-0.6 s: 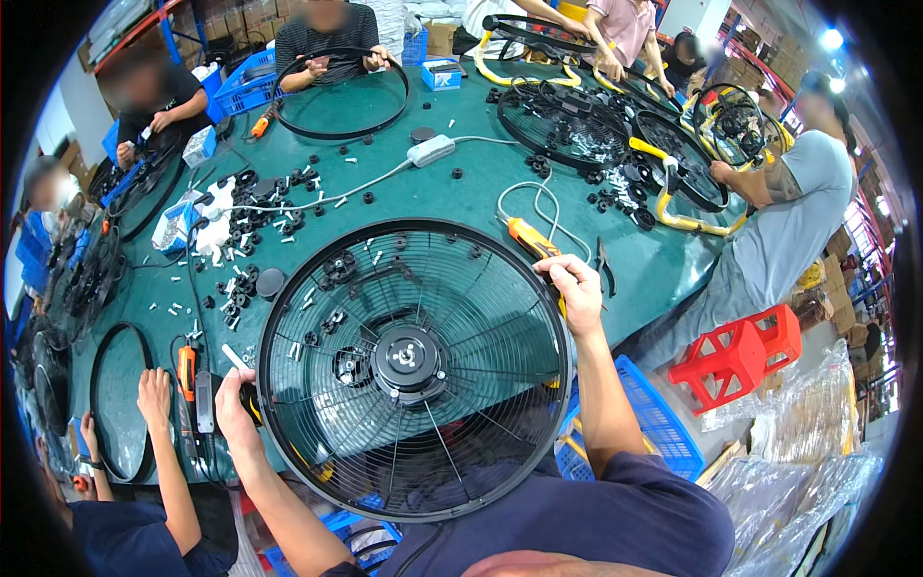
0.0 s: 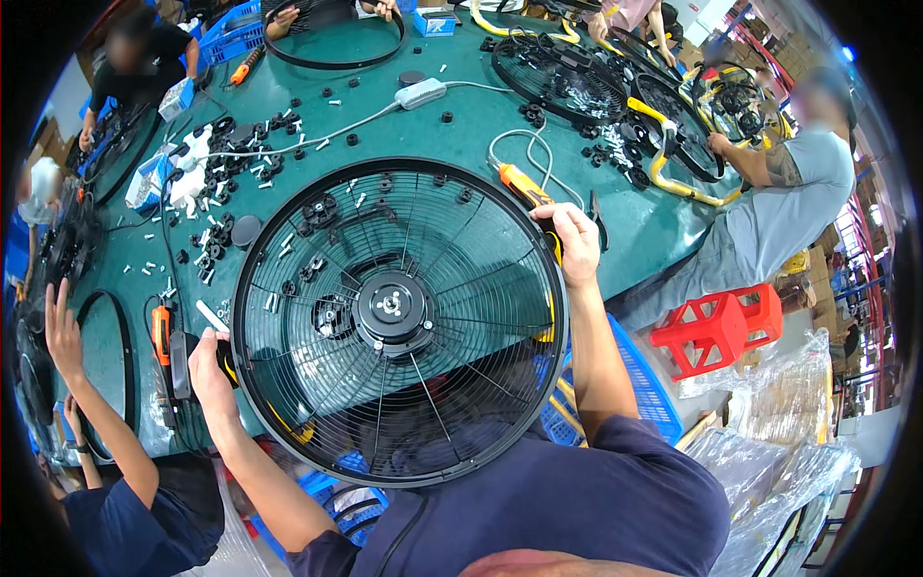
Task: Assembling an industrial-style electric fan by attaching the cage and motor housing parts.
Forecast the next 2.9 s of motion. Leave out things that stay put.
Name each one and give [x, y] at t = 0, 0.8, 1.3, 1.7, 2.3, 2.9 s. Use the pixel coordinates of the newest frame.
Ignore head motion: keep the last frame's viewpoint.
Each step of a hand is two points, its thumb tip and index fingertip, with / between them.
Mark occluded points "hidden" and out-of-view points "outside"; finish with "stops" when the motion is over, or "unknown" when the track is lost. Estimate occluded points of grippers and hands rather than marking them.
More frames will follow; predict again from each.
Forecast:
black fan cage assembly with motor and yellow stand: [392, 307] [393, 310] [392, 308] [392, 308] [392, 307] [436, 337]
left hand: [205, 329]/[229, 338] [206, 327]/[209, 321] [214, 336]/[225, 350] [209, 336]/[223, 342] [214, 381]/[235, 364] [229, 426]/[265, 410]
right hand: [558, 213]/[539, 214] [567, 221]/[544, 211] [553, 199]/[537, 210] [540, 194]/[534, 212] [585, 243]/[558, 238] [632, 288]/[597, 285]

